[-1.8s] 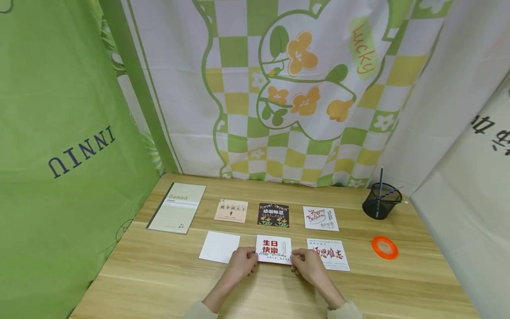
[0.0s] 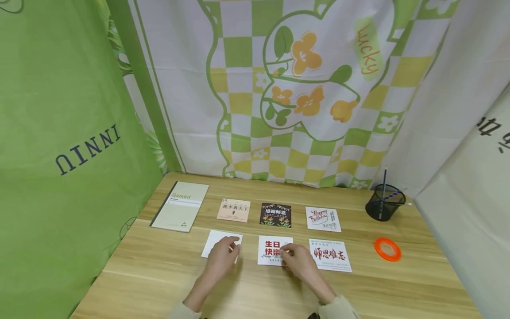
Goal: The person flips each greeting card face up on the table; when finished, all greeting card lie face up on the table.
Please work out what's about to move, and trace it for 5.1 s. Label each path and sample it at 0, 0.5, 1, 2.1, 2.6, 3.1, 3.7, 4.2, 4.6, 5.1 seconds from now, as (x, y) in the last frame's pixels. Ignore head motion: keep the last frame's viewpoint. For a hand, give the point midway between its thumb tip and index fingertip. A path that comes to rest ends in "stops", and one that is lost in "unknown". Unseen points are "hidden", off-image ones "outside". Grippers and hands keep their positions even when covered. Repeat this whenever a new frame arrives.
left hand: (243, 241) (224, 242) (220, 248) (221, 247) (221, 248) (221, 248) (221, 245) (221, 243) (220, 244) (213, 241)
right hand: (282, 250) (266, 247) (251, 244) (239, 246) (238, 248) (238, 241) (242, 241) (243, 246) stops

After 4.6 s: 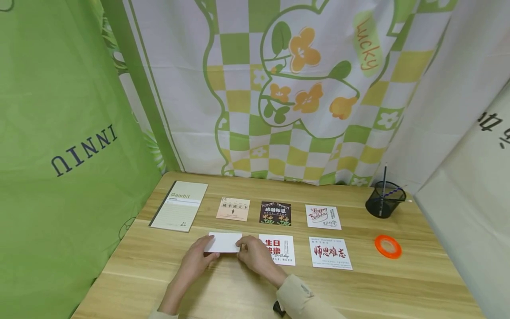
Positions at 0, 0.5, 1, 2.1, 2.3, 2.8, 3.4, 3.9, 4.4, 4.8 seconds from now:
white greeting card with a colorful picture: (223, 242) (222, 242) (222, 242) (222, 241) (222, 241) (224, 240) (224, 241) (222, 248) (221, 260) (218, 269)
left hand: (219, 244) (213, 241) (214, 240) (214, 238) (214, 237) (214, 239) (215, 241) (210, 237) (214, 247) (224, 246)

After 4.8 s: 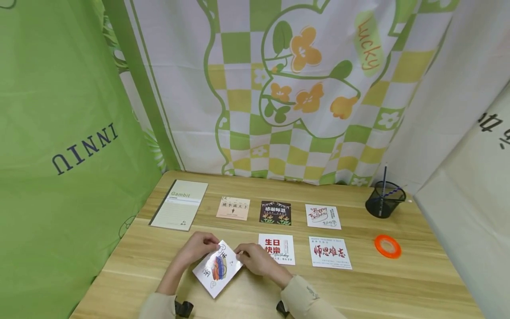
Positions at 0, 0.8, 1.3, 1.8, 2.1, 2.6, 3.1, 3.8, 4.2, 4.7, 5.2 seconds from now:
white greeting card with a colorful picture: (218, 269) (222, 257) (221, 245) (226, 244) (226, 240) (229, 237) (230, 237) (228, 235) (228, 235) (227, 238) (226, 240)
left hand: (224, 245) (220, 232) (212, 225) (216, 236) (216, 231) (217, 231) (218, 235) (216, 235) (215, 236) stops
right hand: (239, 255) (242, 244) (239, 258) (247, 246) (247, 243) (246, 246) (249, 238) (248, 237) (247, 239) (246, 241) (245, 243)

